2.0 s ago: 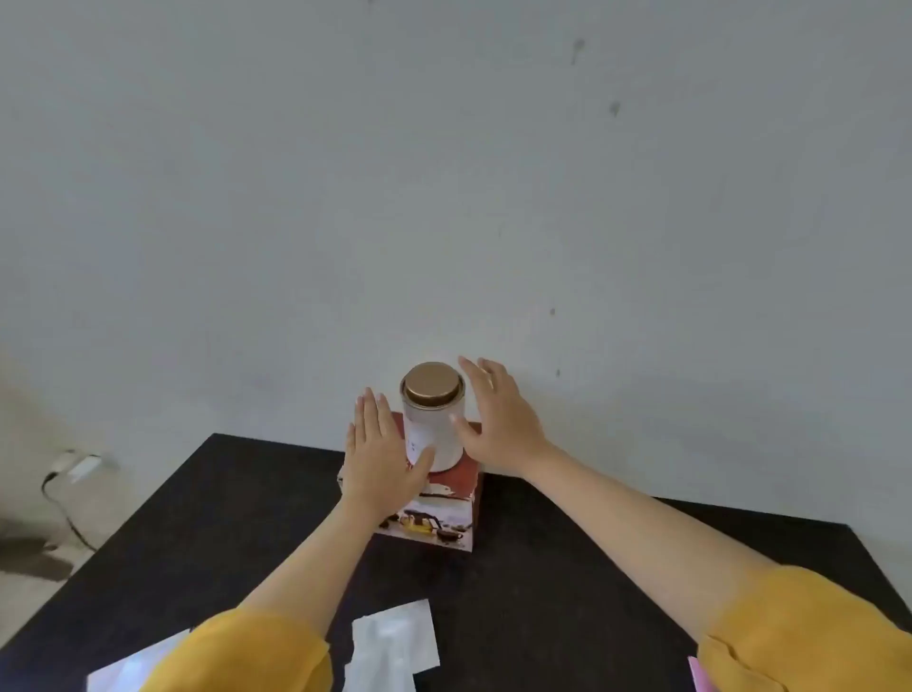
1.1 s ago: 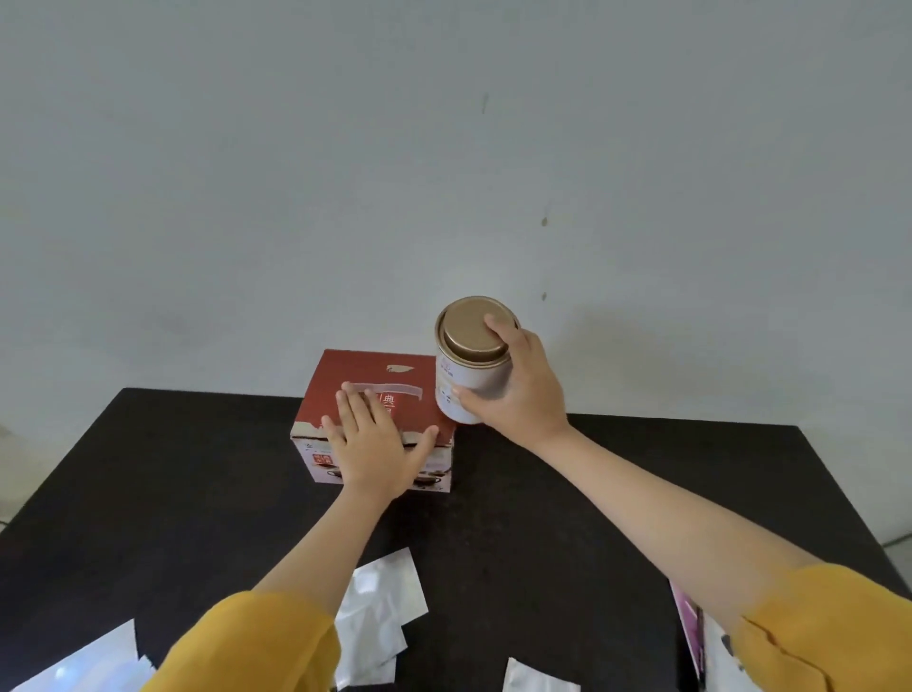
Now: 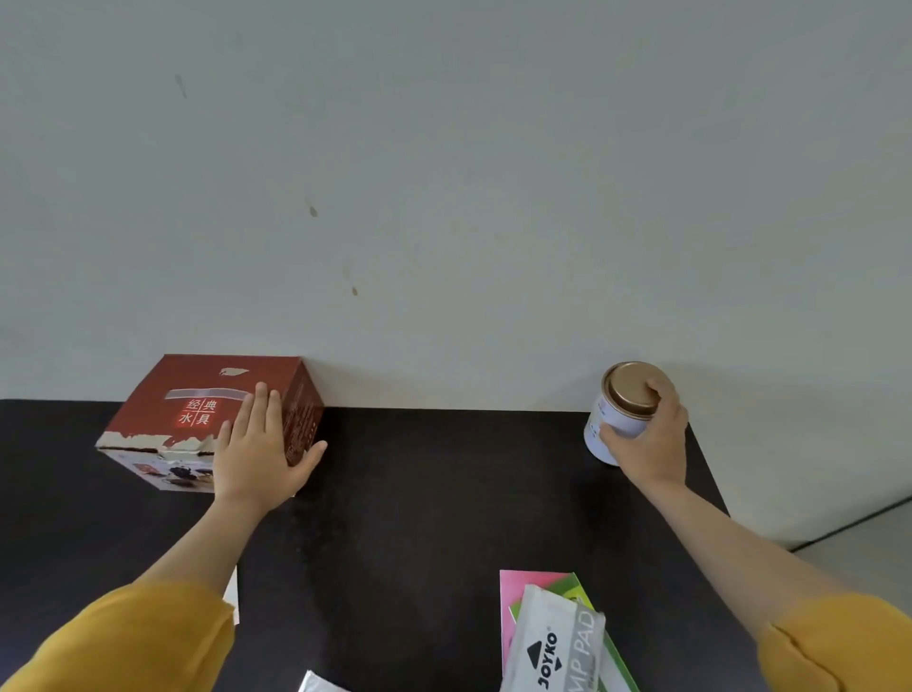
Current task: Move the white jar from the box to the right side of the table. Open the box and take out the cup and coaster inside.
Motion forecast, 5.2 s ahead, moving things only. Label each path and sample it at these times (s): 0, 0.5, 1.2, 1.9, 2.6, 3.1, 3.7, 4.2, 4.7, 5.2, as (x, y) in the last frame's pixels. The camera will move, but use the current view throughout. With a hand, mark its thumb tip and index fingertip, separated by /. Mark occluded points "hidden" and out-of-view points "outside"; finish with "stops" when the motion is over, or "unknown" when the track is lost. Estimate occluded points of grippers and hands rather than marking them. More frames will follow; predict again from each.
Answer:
red cardboard box: (211, 422) (211, 422) (211, 422) (214, 424) (208, 427) (174, 465) (80, 530) (166, 473) (168, 471) (107, 484)
left hand: (323, 440)/(274, 396) (328, 446)/(273, 394) (240, 431)/(236, 397) (165, 458)/(154, 403) (167, 453)/(111, 398) (136, 509)/(96, 461) (33, 503)/outside (120, 448)/(109, 402) (112, 442)/(127, 407) (108, 443)/(121, 406)
right hand: (600, 429)/(649, 381) (595, 427)/(648, 376) (275, 464)/(326, 406) (179, 482)/(207, 443) (209, 469)/(262, 422) (166, 519)/(196, 475) (114, 504)/(145, 448) (164, 453)/(226, 398) (81, 521)/(178, 447) (91, 460)/(89, 414)

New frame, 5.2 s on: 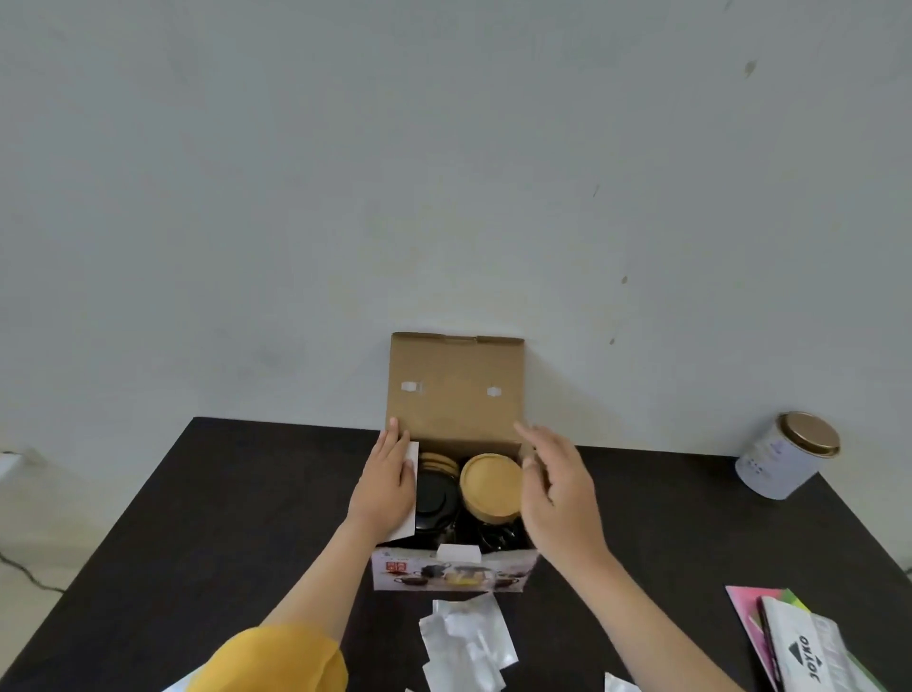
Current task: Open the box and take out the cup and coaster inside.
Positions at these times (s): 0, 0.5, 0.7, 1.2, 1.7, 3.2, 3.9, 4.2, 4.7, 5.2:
round wooden coaster: (492, 488) (492, 488) (492, 488) (493, 486) (487, 484) (583, 477) (663, 474) (665, 464) (672, 469) (672, 469)
left hand: (410, 456)/(405, 424) (412, 458)/(406, 428) (412, 458)/(406, 427) (431, 466)/(406, 428) (423, 466)/(419, 428) (431, 480)/(382, 455) (426, 480)/(382, 455) (425, 479)/(382, 451) (429, 477)/(382, 452) (433, 479)/(382, 452)
right hand: (524, 458)/(512, 421) (612, 513)/(625, 492) (567, 536)/(574, 525) (485, 505)/(513, 463) (462, 500)/(505, 441) (559, 491)/(596, 462) (637, 486)/(666, 472) (637, 476)/(676, 460) (576, 480)/(588, 454) (468, 494)/(499, 449)

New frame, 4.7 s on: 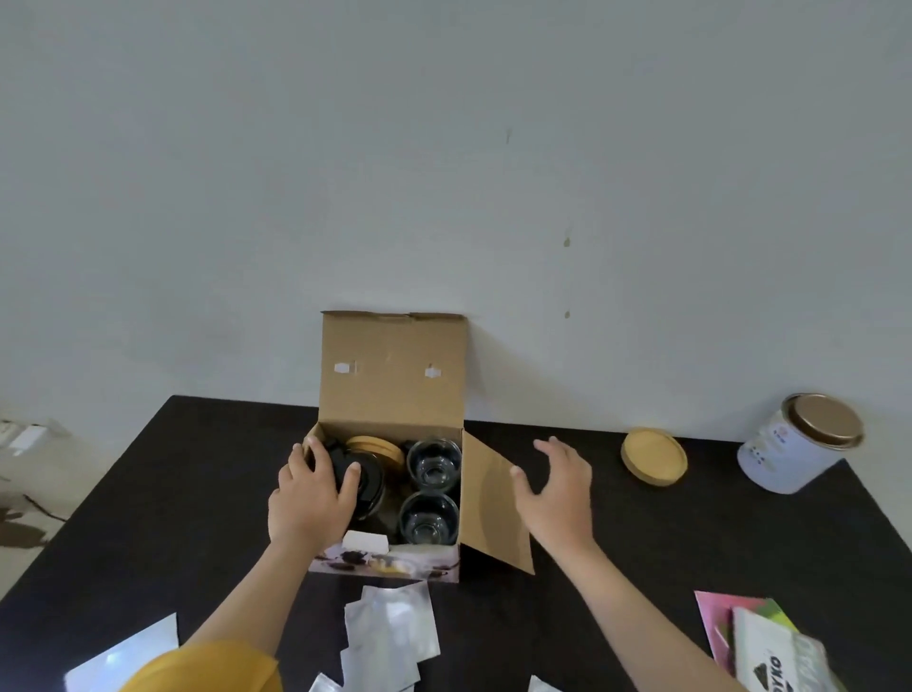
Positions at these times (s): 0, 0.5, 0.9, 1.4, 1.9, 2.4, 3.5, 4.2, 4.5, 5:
glass cup with black handle: (435, 464) (417, 459) (420, 440) (589, 485) (729, 476) (709, 451) (720, 448) stops
glass cup with black handle: (429, 519) (429, 519) (429, 519) (429, 519) (429, 519) (429, 519) (429, 519) (409, 517) (409, 489) (590, 495)
right hand: (513, 470)/(533, 441) (395, 482)/(436, 434) (390, 460)/(435, 417) (567, 512)/(596, 456) (729, 508)/(734, 454) (727, 467)/(713, 429) (625, 492)/(634, 444) (399, 533)/(412, 518) (389, 514)/(415, 482) (560, 504)/(593, 458)

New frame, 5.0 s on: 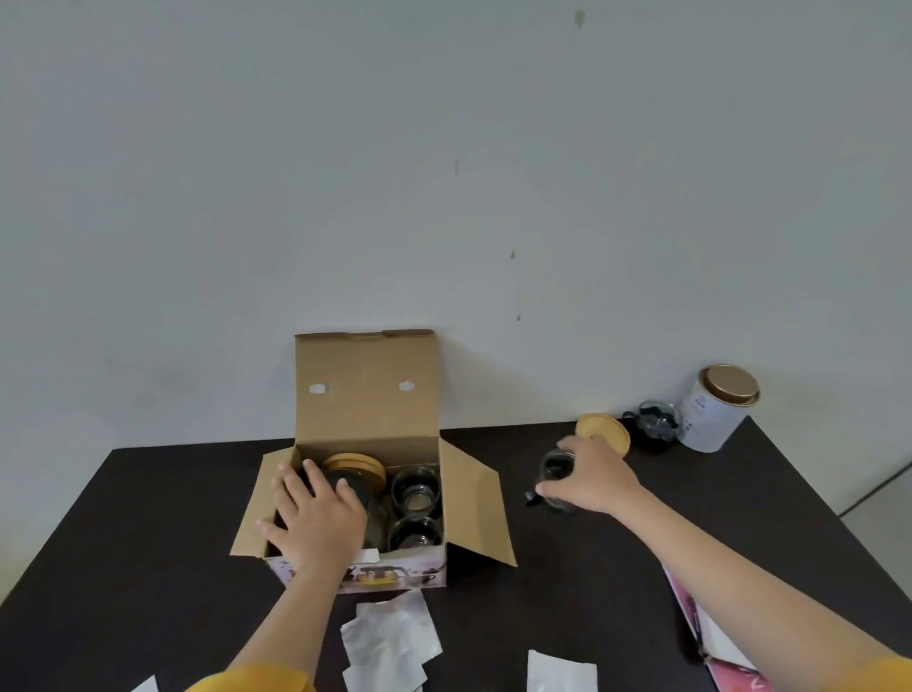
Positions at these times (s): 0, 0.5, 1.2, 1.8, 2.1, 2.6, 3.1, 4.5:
glass cup with black handle: (559, 475) (687, 491) (662, 457) stops
glass cup with black handle: (416, 491) (416, 491) (416, 491) (416, 491) (416, 491) (397, 487) (397, 477) (693, 504)
left hand: (339, 482)/(307, 461) (338, 482)/(307, 464) (336, 483)/(306, 464) (338, 483)/(306, 465) (340, 486)/(311, 470) (342, 490)/(320, 482) (342, 490)/(316, 477) (338, 486)/(307, 472)
right hand: (535, 486)/(556, 443) (666, 487)/(701, 472) (636, 446)/(672, 450) (485, 458)/(491, 436) (384, 477)/(395, 450) (398, 499)/(407, 488) (389, 496)/(404, 470) (706, 535)/(701, 488)

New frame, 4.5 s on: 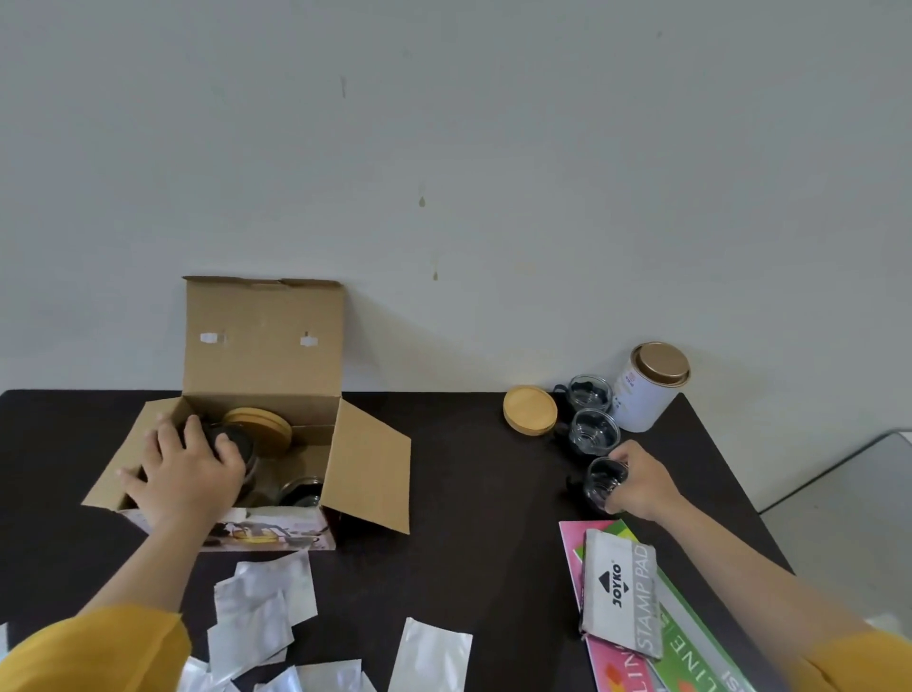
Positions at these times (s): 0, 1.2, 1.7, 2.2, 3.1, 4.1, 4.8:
glass cup with black handle: (301, 494) (301, 494) (283, 495) (280, 442) (658, 440) (658, 446) (651, 451)
left hand: (220, 441)/(193, 425) (221, 443)/(196, 423) (223, 447)/(207, 436) (220, 445)/(205, 434) (221, 441)/(194, 424) stops
right hand: (607, 513)/(612, 467) (267, 474)/(290, 424) (287, 496)/(297, 489) (252, 468)/(280, 406) (631, 450)/(672, 429) (636, 449)/(682, 431) (377, 412)/(390, 398)

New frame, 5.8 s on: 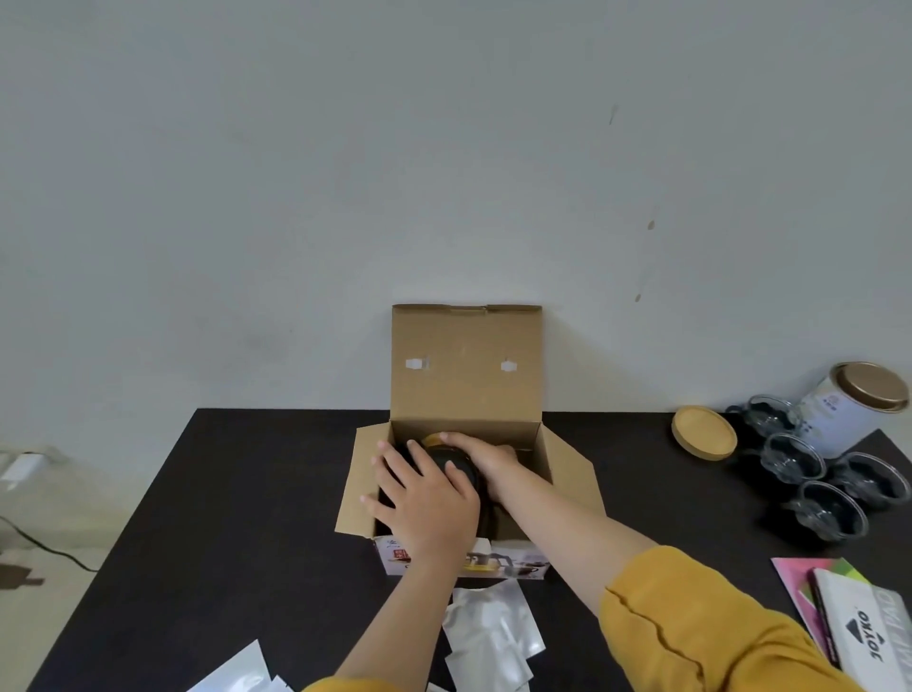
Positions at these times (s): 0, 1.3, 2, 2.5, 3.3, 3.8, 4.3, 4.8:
stack of wooden coasters: (435, 439) (655, 493) (665, 504) stops
glass teapot with black lid: (463, 475) (463, 475) (463, 475) (425, 488) (605, 376) (593, 429) (580, 441) (577, 437)
left hand: (447, 471)/(418, 462) (442, 472)/(410, 454) (456, 506)/(390, 441) (459, 545)/(378, 441) (458, 540)/(375, 442) (448, 553)/(369, 453) (441, 541)/(363, 453) (443, 538)/(362, 458)
right hand: (439, 434)/(480, 448) (634, 521)/(687, 492) (476, 479)/(473, 438) (412, 529)/(436, 461) (605, 407)/(638, 312) (597, 463)/(607, 380) (578, 457)/(596, 382) (566, 448)/(605, 406)

